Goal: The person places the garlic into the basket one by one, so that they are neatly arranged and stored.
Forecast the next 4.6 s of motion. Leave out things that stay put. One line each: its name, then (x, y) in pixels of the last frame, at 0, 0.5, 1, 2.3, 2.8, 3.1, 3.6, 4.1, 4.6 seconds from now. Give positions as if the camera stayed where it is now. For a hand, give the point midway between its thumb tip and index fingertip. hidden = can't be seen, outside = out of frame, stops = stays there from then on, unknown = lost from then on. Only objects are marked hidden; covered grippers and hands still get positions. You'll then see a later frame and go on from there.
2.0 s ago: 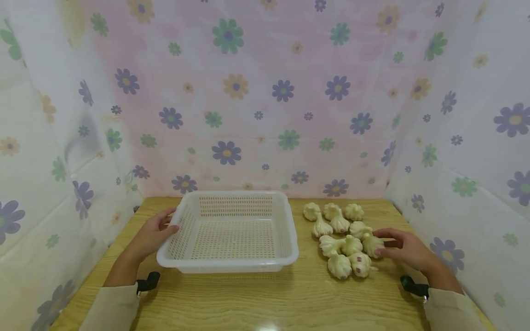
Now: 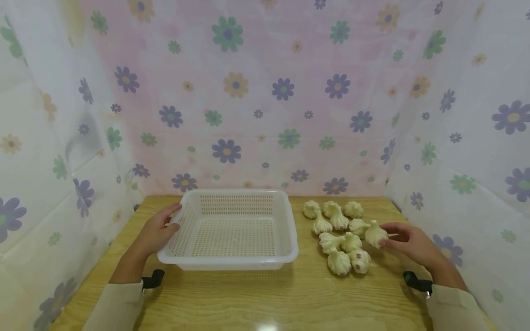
white garlic bulb: (376, 236) (378, 232) (375, 224) (330, 204) (318, 198) (305, 197) (285, 194) (267, 194) (249, 195)
right hand: (387, 235) (390, 230) (388, 224) (341, 203) (328, 197) (315, 196) (293, 194) (274, 194) (254, 195)

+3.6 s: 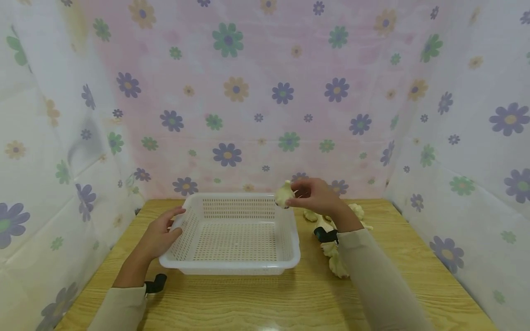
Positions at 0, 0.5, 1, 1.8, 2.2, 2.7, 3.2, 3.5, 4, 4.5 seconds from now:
white garlic bulb: (285, 197) (267, 197) (249, 198) (222, 203) (215, 212) (212, 215) (211, 216) (211, 215) (207, 221) (205, 220)
right hand: (293, 196) (275, 196) (255, 198) (229, 206) (221, 215) (218, 218) (218, 218) (218, 218) (219, 225) (216, 224)

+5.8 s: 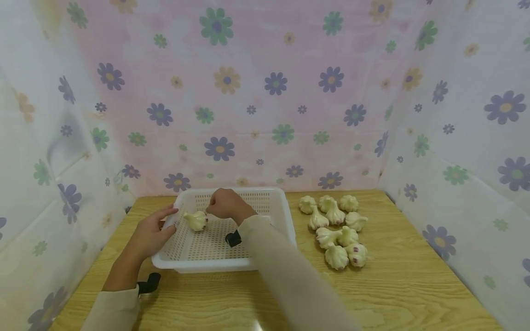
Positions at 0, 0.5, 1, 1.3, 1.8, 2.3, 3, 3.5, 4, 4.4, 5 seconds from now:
white garlic bulb: (348, 236) (348, 236) (348, 236) (348, 236) (348, 236) (348, 236) (348, 236) (348, 235) (348, 235) (349, 232) (348, 225)
white plastic basket: (227, 231) (229, 233) (230, 236) (234, 235) (239, 235) stops
left hand: (180, 218) (182, 222) (180, 223) (182, 223) (188, 219) stops
right hand: (217, 212) (222, 206) (271, 208) (305, 206) (351, 211) (370, 229) (363, 232) (359, 234) (358, 233) (361, 229) (360, 222)

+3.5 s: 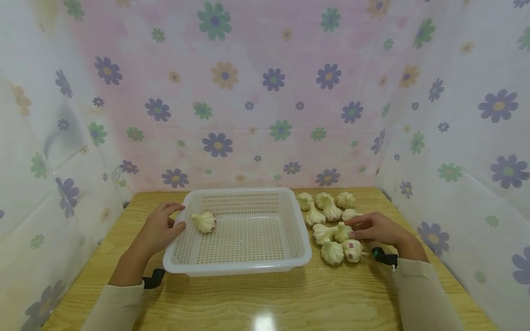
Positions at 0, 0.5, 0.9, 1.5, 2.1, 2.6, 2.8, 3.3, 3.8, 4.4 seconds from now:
white garlic bulb: (344, 232) (343, 232) (345, 228) (344, 221) (341, 212) (335, 207) (333, 204) (323, 200) (290, 191) (264, 189)
right hand: (355, 230) (354, 229) (357, 226) (355, 219) (354, 209) (349, 205) (347, 203) (335, 200) (301, 192) (272, 189)

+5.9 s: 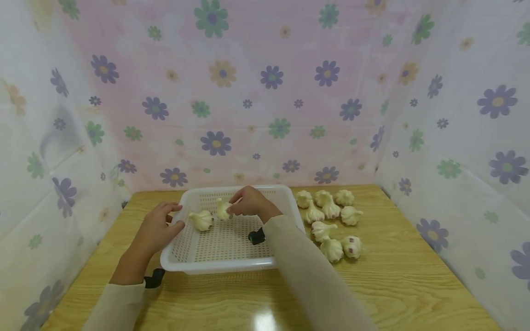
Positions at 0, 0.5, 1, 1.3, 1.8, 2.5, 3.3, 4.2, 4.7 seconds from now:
right hand: (232, 209) (228, 213) (230, 214) (230, 213) (229, 211) (236, 195) (285, 196) (324, 211) (350, 219)

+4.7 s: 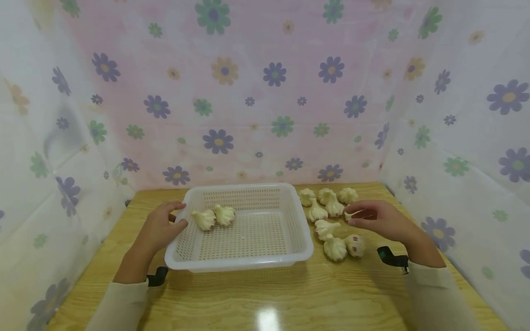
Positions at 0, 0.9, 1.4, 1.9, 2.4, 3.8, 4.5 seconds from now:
garlic bulb with purple spots: (356, 246) (357, 246) (358, 245) (359, 243) (359, 240) (358, 225) (356, 218)
right hand: (354, 218) (362, 237) (365, 240) (368, 237) (369, 234) (366, 219) (365, 218)

